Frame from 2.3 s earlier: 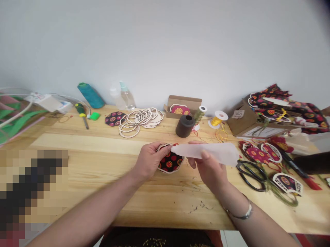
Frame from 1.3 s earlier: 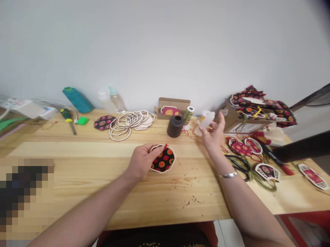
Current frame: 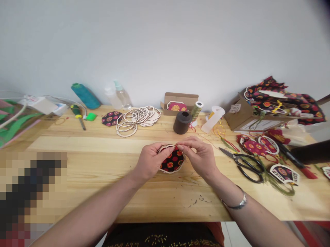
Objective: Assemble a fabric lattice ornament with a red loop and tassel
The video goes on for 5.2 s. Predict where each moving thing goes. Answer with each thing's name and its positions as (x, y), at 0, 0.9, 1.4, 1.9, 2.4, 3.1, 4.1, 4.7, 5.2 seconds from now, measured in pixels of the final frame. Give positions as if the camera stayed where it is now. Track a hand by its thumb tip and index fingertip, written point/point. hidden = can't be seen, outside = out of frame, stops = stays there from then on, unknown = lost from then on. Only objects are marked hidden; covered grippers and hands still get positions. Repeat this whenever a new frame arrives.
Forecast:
red cord loop: (176, 147) (176, 147) (175, 147) hidden hidden (174, 145) (172, 142) (179, 137) (174, 143)
left hand: (174, 148)/(175, 148) (175, 149)/(175, 149) (174, 149)/(175, 150) (174, 148)/(175, 150) (173, 147)/(174, 151) (173, 146)/(173, 148) (170, 143)/(169, 148) stops
right hand: (179, 146)/(176, 145) (180, 147)/(173, 148) (179, 151)/(173, 148) (177, 152)/(175, 146) (177, 155)/(174, 145) (188, 140)/(184, 143) (170, 162)/(172, 144) (168, 166)/(171, 150) (178, 161)/(177, 143)

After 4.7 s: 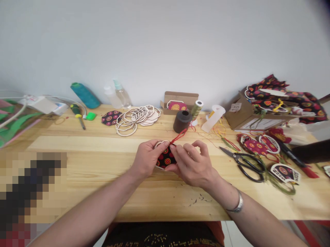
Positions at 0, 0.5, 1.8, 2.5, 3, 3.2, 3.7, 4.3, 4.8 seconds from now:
black floral fabric ornament with wooden lattice frame: (166, 156) (168, 156) (167, 157) (167, 154) (167, 153) (167, 152) (168, 150) stops
red cord loop: (179, 136) (173, 142) (174, 142) (172, 140) (171, 139) (170, 138) (169, 136) stops
left hand: (170, 141)/(168, 147) (170, 142)/(168, 147) (170, 144)/(169, 146) (169, 140)/(168, 144) (168, 139)/(169, 141) (168, 139)/(170, 141) (164, 137)/(169, 138) (164, 136)/(168, 136) (162, 135)/(168, 135)
right hand: (168, 165)/(171, 149) (178, 160)/(177, 143) (168, 178)/(170, 144) (177, 144)/(176, 146) (177, 144)/(178, 151) (177, 145)/(177, 150) (176, 145)/(177, 148) (177, 144)/(181, 145) (177, 145)/(181, 145)

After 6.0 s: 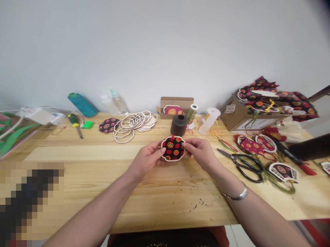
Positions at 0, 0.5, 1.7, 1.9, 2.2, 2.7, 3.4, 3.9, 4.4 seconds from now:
black floral fabric ornament with wooden lattice frame: (173, 149) (174, 148) (173, 147) (172, 147) (173, 148) (173, 148) (169, 153) stops
right hand: (181, 143)/(181, 148) (182, 142)/(184, 143) (181, 141)/(185, 144) (181, 142)/(184, 142) (183, 143)/(184, 145) (182, 143)/(184, 145) (178, 149)/(180, 149) (178, 150)/(180, 150) (181, 153)/(175, 149)

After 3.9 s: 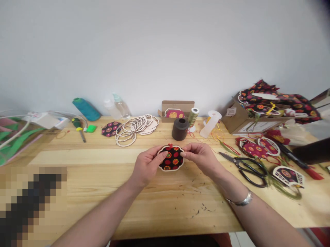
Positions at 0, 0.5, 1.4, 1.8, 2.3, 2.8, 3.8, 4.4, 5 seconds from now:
black floral fabric ornament with wooden lattice frame: (170, 158) (171, 158) (171, 158) (169, 159) (168, 161) (168, 162) (169, 160) (174, 153) (175, 151)
red cord loop: (170, 145) (170, 146) (170, 146) (167, 148) (167, 147) (166, 147) (167, 147) (174, 141) (176, 141)
right hand: (180, 154)/(182, 154) (182, 157)/(176, 152) (180, 152)/(182, 155) (178, 154)/(181, 156) (176, 156)/(179, 159) (176, 156)/(179, 158) (178, 154)/(180, 157) (183, 147)/(186, 151) (184, 147)/(186, 148)

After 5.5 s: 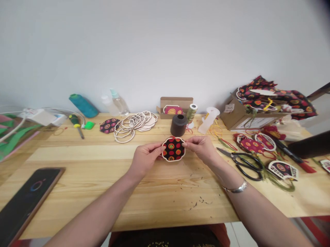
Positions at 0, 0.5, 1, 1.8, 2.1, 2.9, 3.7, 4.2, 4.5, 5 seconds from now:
black floral fabric ornament with wooden lattice frame: (173, 149) (174, 155) (175, 157) (175, 157) (175, 149) (172, 147) (180, 173) (176, 171) (177, 168) (177, 157)
left hand: (167, 147)/(167, 144) (168, 153)/(167, 145) (169, 155)/(168, 146) (171, 156)/(170, 153) (168, 147)/(166, 141) (168, 149)/(169, 145) (174, 168)/(183, 161) (173, 164)/(181, 158) (173, 162)/(179, 155) (172, 154)/(173, 146)
right hand: (181, 144)/(183, 145) (179, 150)/(184, 153) (180, 151)/(185, 154) (181, 150)/(186, 153) (182, 146)/(186, 146) (172, 163)/(173, 166) (178, 159)/(177, 160) (180, 160)/(179, 161) (181, 158)/(181, 158) (182, 150)/(183, 150)

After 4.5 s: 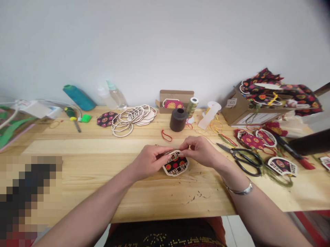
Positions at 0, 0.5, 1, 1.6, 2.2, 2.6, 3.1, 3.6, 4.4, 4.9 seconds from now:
black floral fabric ornament with wooden lattice frame: (175, 163) (176, 152) (176, 153) (175, 158) stops
left hand: (171, 157)/(178, 150) (171, 149)/(172, 141) (170, 150)/(172, 143) (170, 153)/(172, 150) (167, 152)/(169, 152) (167, 152)/(168, 152) (168, 150)/(166, 146) (173, 176)/(172, 142) (172, 173)/(172, 143) (171, 173)/(172, 144)
right hand: (180, 153)/(180, 153) (181, 145)/(182, 145) (181, 145)/(181, 145) (181, 150)/(178, 146) (181, 149)/(176, 148) (181, 149)/(178, 150) (182, 144)/(181, 143) (182, 170)/(176, 142) stops

